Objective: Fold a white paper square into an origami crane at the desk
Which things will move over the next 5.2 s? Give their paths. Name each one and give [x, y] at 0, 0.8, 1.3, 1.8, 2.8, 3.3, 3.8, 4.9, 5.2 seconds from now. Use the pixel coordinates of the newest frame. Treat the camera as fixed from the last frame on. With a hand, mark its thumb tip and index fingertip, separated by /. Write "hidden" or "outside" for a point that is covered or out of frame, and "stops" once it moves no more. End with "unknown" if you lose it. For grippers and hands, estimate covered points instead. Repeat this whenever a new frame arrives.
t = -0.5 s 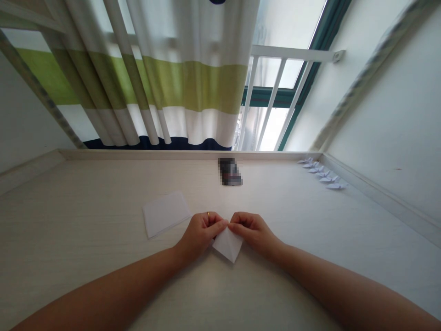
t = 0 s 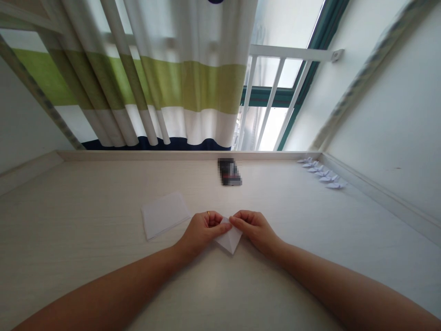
folded white origami paper: [229, 237] [229, 231] [221, 225] [223, 220] [228, 229] [234, 223] [238, 226] [228, 211] [227, 210]
left hand: [231, 223]/[225, 226] [231, 223]/[224, 226] [220, 208]/[217, 222] [217, 205]/[215, 216] [224, 212]/[224, 221] [230, 220]/[224, 208] [227, 225]/[232, 216] [225, 219]/[221, 213] [228, 224]/[223, 217]
right hand: [230, 218]/[232, 228] [226, 234]/[229, 240] [225, 237]/[227, 235] [229, 229]/[233, 221] [231, 213]/[235, 218] [234, 213]/[237, 219] [235, 215]/[238, 219] [233, 223]/[235, 215] [235, 224]/[236, 222]

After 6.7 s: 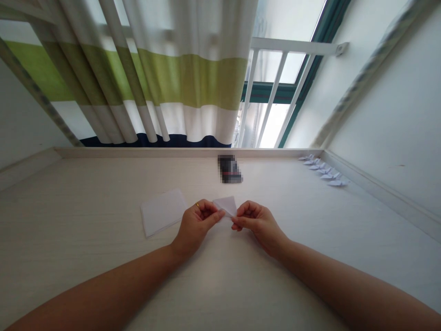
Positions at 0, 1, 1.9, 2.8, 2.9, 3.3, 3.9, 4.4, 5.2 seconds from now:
folded white origami paper: [225, 207] [224, 208] [228, 218] [228, 224] [229, 226] [225, 229] [226, 225] [229, 227] [230, 228]
left hand: [225, 212]/[217, 212] [223, 210]/[216, 212] [227, 216]/[215, 210] [223, 221]/[222, 222] [224, 223]/[224, 224] stops
right hand: [233, 218]/[241, 215] [233, 219]/[242, 216] [226, 223]/[230, 224] [231, 230]/[234, 221] [232, 231]/[233, 218] [234, 236]/[228, 239] [242, 245]/[224, 242] [257, 242]/[241, 247] [249, 226]/[238, 227]

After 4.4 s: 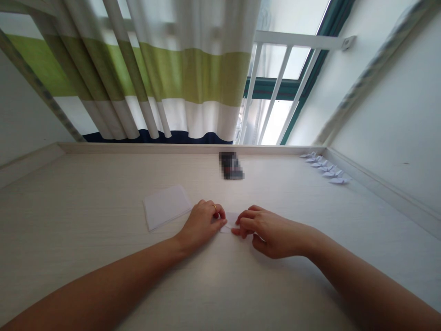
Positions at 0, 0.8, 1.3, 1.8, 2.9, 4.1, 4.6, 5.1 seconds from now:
left hand: [227, 219]/[226, 220] [227, 219]/[227, 220] [230, 222]/[232, 220] [229, 220]/[237, 219] [225, 229]/[235, 222] stops
right hand: [258, 237]/[242, 241] [250, 221]/[239, 222] [239, 235]/[231, 217] [244, 235]/[233, 222] [235, 219]/[236, 225] stops

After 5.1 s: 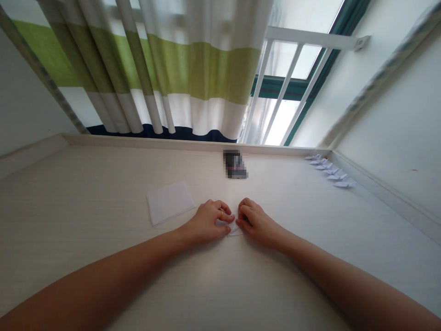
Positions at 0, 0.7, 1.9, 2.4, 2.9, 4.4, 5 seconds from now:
left hand: [231, 228]/[237, 224] [238, 229]/[237, 223] [236, 228]/[237, 225] [238, 223]/[238, 223] [239, 223]/[237, 224] [233, 236]/[238, 223] [234, 235]/[238, 225]
right hand: [239, 219]/[240, 223] [240, 217]/[241, 223] [240, 218]/[239, 222] [241, 220]/[239, 223] [240, 217]/[241, 222] [244, 219]/[244, 218] [234, 227]/[243, 218]

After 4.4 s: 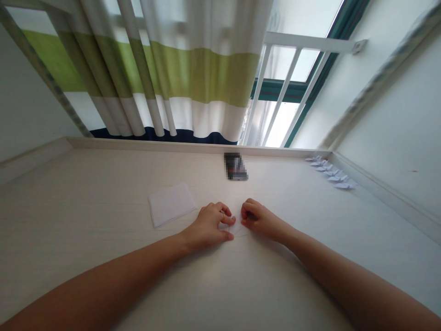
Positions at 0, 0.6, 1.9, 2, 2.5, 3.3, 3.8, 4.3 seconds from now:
left hand: [233, 237]/[239, 225] [235, 237]/[239, 226] [235, 223]/[231, 221] [235, 216]/[228, 217] [238, 213]/[232, 213] [237, 216]/[233, 214] [238, 219]/[230, 210] [237, 219]/[231, 209]
right hand: [245, 220]/[245, 220] [235, 228]/[244, 220] [240, 220]/[239, 215] [237, 217]/[240, 221] [237, 211]/[237, 217] [242, 215]/[241, 214] [238, 215]/[237, 216] [237, 218]/[238, 223]

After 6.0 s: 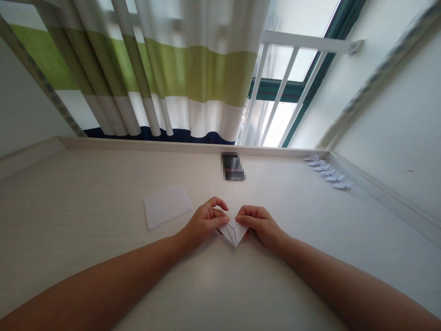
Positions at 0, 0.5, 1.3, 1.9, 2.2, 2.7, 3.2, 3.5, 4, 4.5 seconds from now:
folded white origami paper: [234, 231] [237, 228] [230, 227] [230, 221] [225, 213] [227, 215] [229, 215] [225, 218] [235, 214] [234, 216]
left hand: [233, 216]/[226, 211] [238, 231]/[234, 214] [230, 210]/[230, 219] [229, 209]/[227, 203] [219, 204]/[218, 202] [221, 207]/[222, 205] [222, 205]/[224, 204] [227, 208]/[219, 205] [232, 217]/[228, 203] [230, 213]/[229, 206]
right hand: [236, 217]/[241, 224] [237, 213]/[241, 222] [234, 216]/[237, 224] [237, 212]/[237, 220] [237, 218]/[236, 229] [234, 221]/[233, 235] [235, 222]/[241, 232] [232, 220]/[238, 233] [241, 205]/[241, 211] [233, 222]/[237, 201]

